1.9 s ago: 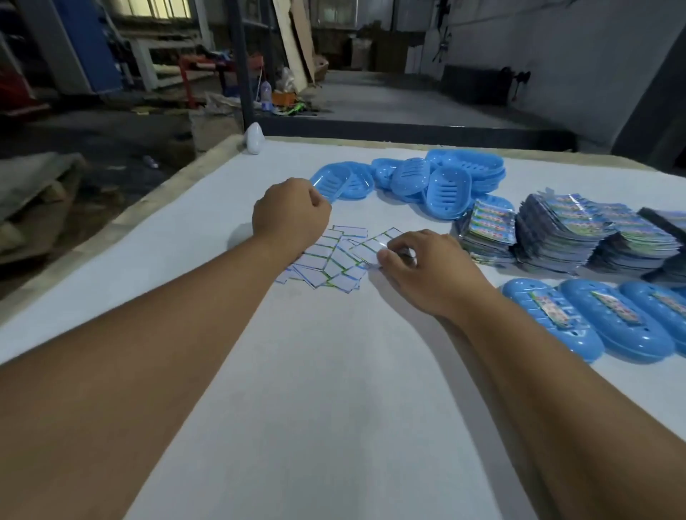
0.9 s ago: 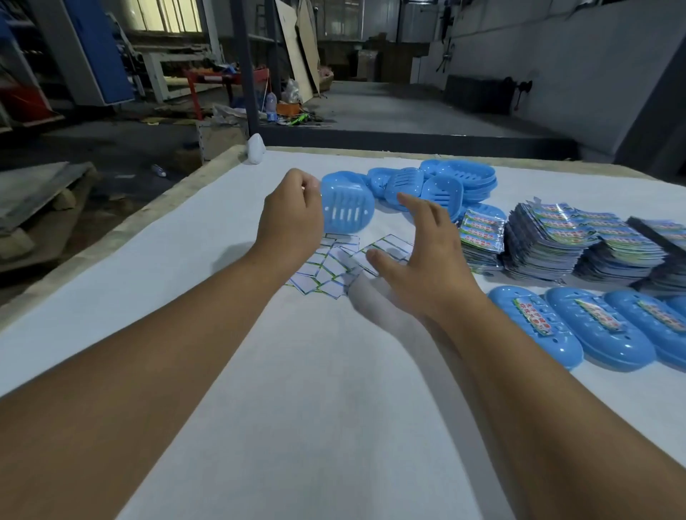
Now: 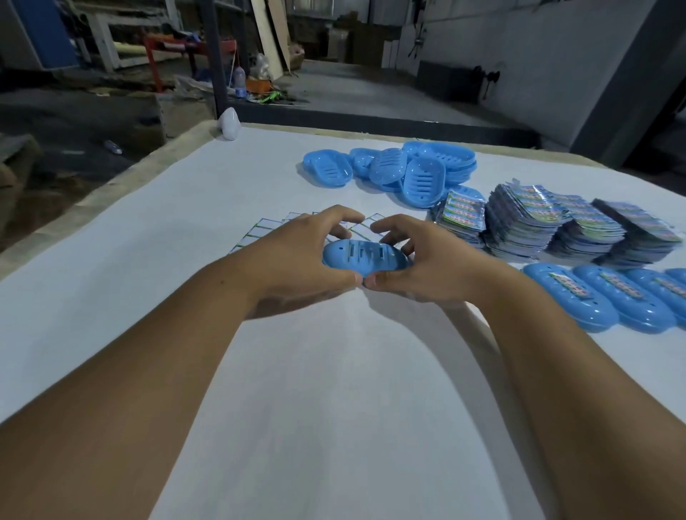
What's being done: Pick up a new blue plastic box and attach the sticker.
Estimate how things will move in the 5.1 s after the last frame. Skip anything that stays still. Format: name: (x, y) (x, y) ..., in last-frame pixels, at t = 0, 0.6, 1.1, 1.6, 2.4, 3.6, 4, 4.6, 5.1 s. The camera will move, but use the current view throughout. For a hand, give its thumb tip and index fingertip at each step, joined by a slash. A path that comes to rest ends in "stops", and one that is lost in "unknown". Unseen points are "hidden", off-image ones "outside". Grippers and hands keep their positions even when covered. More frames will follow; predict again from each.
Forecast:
blue plastic soap box: (364, 258) (365, 264) (365, 265) (354, 269) stops
colorful sticker sheet: (464, 209) (456, 206) (457, 203) (444, 192) (361, 227) (355, 238) (364, 240) (366, 251) (367, 259)
left hand: (364, 279)/(368, 217) (363, 282)/(366, 216) (371, 275)/(368, 216) (299, 179)/(309, 192) (318, 185)/(310, 224) (325, 201)/(321, 226) (331, 201)/(328, 228) (336, 199)/(340, 219) (339, 202)/(346, 218)
right hand: (361, 280)/(367, 226) (454, 233)/(459, 228) (479, 227)/(468, 228) (448, 184)/(450, 186) (336, 220)/(352, 226) (363, 204)/(376, 201) (370, 206)/(372, 204) (355, 205)/(360, 217) (348, 211)/(348, 228)

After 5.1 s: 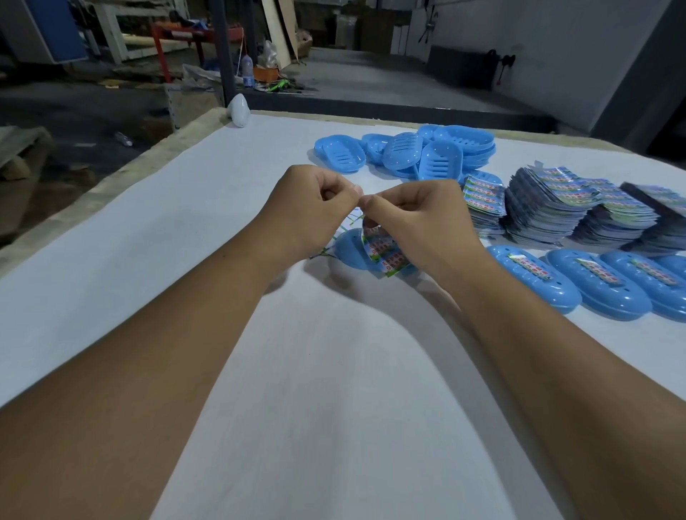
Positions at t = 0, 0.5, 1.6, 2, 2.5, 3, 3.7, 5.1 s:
colorful sticker sheet: (384, 244) (382, 238) (343, 212) (346, 211) (350, 229) (343, 238) (343, 231) (307, 271)
small colorful sticker: hidden hidden hidden hidden hidden hidden (363, 197) (360, 175)
left hand: (354, 185)/(362, 202) (353, 187)/(349, 208) (350, 176)/(353, 195) (349, 178)/(351, 194) (374, 180)/(369, 188) (367, 192)/(371, 205) (328, 183)/(331, 197) (333, 151)/(333, 158)
right hand: (364, 194)/(364, 212) (376, 199)/(363, 209) (377, 188)/(366, 200) (380, 187)/(370, 201) (379, 188)/(368, 206) (375, 198)/(367, 215) (388, 205)/(379, 223) (389, 168)/(377, 191)

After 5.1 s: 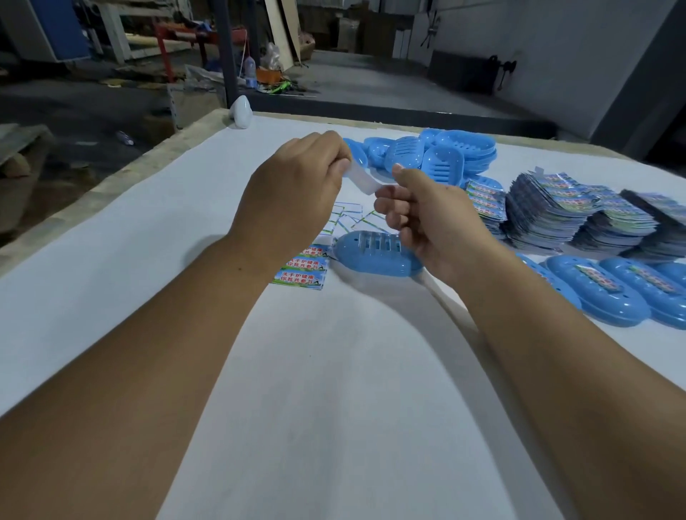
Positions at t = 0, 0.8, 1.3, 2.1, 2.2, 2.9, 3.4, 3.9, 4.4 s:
small colorful sticker: (362, 178) (375, 174) (371, 190) (380, 234) (379, 236) (381, 240) stops
left hand: (337, 154)/(336, 161) (348, 165)/(347, 197) (353, 182)/(350, 194) (367, 220)/(348, 239) (369, 227)/(349, 243) (373, 231)/(349, 240) (373, 230)/(351, 237) (377, 222)/(351, 217) (335, 187)/(326, 193)
right hand: (392, 172)/(379, 194) (390, 171)/(399, 164) (388, 180)/(392, 179) (382, 227)/(410, 243) (381, 232)/(410, 242) (380, 236)/(403, 246) (381, 240)/(405, 247) (383, 234)/(410, 249) (363, 267)/(363, 204)

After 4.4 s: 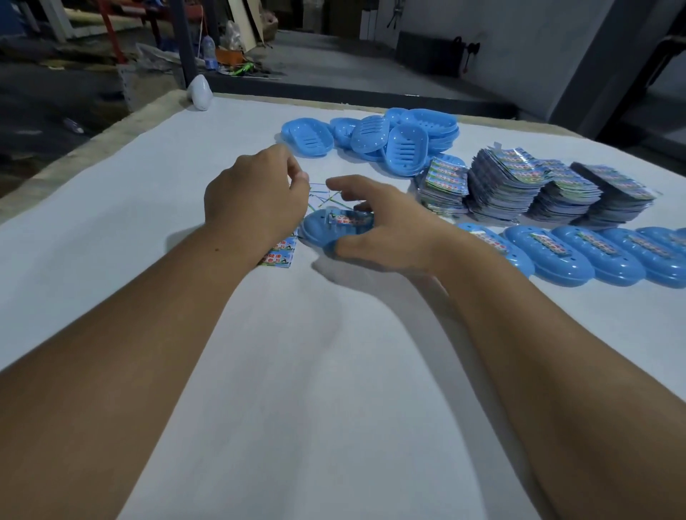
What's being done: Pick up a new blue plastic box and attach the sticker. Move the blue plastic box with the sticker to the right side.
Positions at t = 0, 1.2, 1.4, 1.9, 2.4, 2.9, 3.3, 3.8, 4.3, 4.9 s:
blue plastic soap box: (338, 227) (429, 254) (414, 261) (461, 252) (497, 248) (520, 255) stops
blue plastic soap box: (310, 137) (310, 137) (310, 137) (310, 137) (310, 137) (310, 137) (310, 137) (309, 134) (330, 140) (345, 185)
small colorful sticker: (349, 219) (436, 248) (419, 255) hidden hidden hidden (516, 250) stops
empty white sticker backing sheet: hidden (417, 223) (389, 234) (405, 241) (377, 221) stops
left hand: (297, 165)/(289, 173) (352, 198)/(357, 197) (372, 234)/(403, 217) (376, 234)/(396, 231) (376, 242)/(384, 237) (294, 187)/(298, 195) (285, 171)/(289, 181) (316, 153)/(307, 142) (310, 108)/(309, 122) (308, 159)/(316, 175)
right hand: (329, 245)/(326, 183) (404, 253)/(428, 219) (391, 269)/(401, 230) (435, 254)/(454, 232) (473, 248)/(475, 221) (365, 202)/(360, 193) (356, 209)/(353, 214) (353, 206)/(352, 201) (354, 183)/(370, 148) (333, 207)/(354, 182)

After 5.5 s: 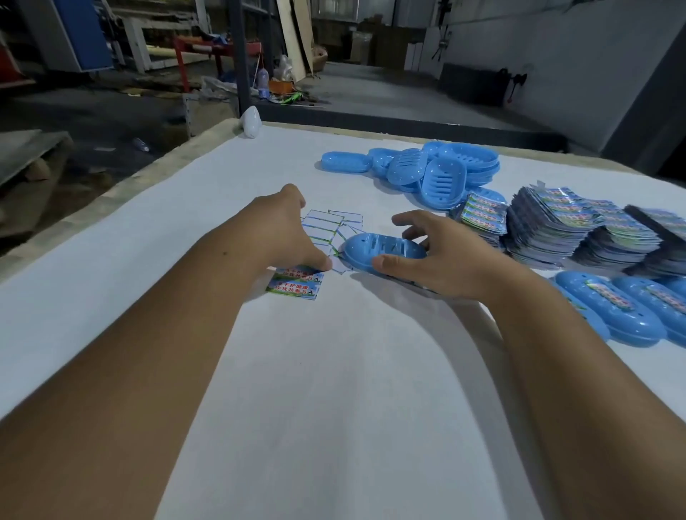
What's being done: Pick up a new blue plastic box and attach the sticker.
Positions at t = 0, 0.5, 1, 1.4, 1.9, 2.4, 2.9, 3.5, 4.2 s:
colorful sticker sheet: (297, 279) (348, 229) (378, 216) (378, 218) (381, 220) (382, 228) (381, 228) (380, 218) (383, 220)
left hand: (335, 264)/(299, 206) (347, 192)/(341, 175) (353, 200)/(348, 175) (358, 199)/(351, 172) (366, 206)/(360, 177) (377, 209)/(372, 179) (373, 211)/(369, 175) (364, 208)/(366, 179) (379, 216)/(375, 181)
right hand: (375, 260)/(391, 218) (374, 211)/(386, 189) (392, 205)/(403, 184) (389, 206)/(402, 186) (381, 211)/(390, 216) (382, 216)/(374, 230) (388, 216)/(379, 236) (383, 207)/(374, 224) (381, 213)/(379, 226)

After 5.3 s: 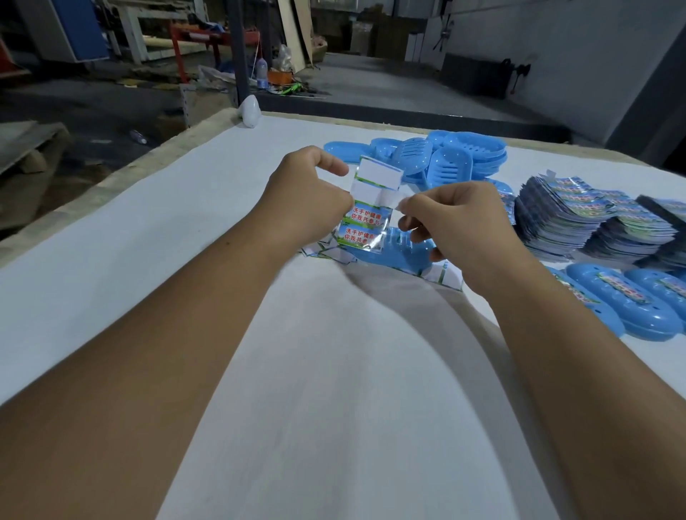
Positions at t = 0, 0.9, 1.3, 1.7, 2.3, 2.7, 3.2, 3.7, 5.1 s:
blue plastic soap box: (390, 248) (390, 248) (390, 248) (390, 248) (390, 248) (394, 248) (394, 250) (395, 250) (401, 234)
colorful sticker sheet: (369, 206) (310, 256) (310, 256) (310, 256) hidden hidden hidden hidden hidden
small colorful sticker: (392, 198) (395, 211) (389, 209) (383, 204) (395, 213) (391, 230) (390, 234) (392, 234) (409, 230)
left hand: (351, 194)/(348, 167) (359, 195)/(352, 206) (389, 200)/(386, 215) (383, 189)/(373, 203) (384, 203)/(372, 221) (385, 218)/(364, 238) (382, 223)/(360, 240) (381, 225)/(355, 240) (362, 187)/(347, 191)
right hand: (406, 203)/(402, 221) (411, 210)/(407, 229) (393, 207)/(399, 228) (384, 205)/(380, 218) (412, 205)/(415, 227) (399, 228)/(426, 241) (399, 230)/(421, 242) (395, 231)/(412, 244) (378, 250)/(403, 207)

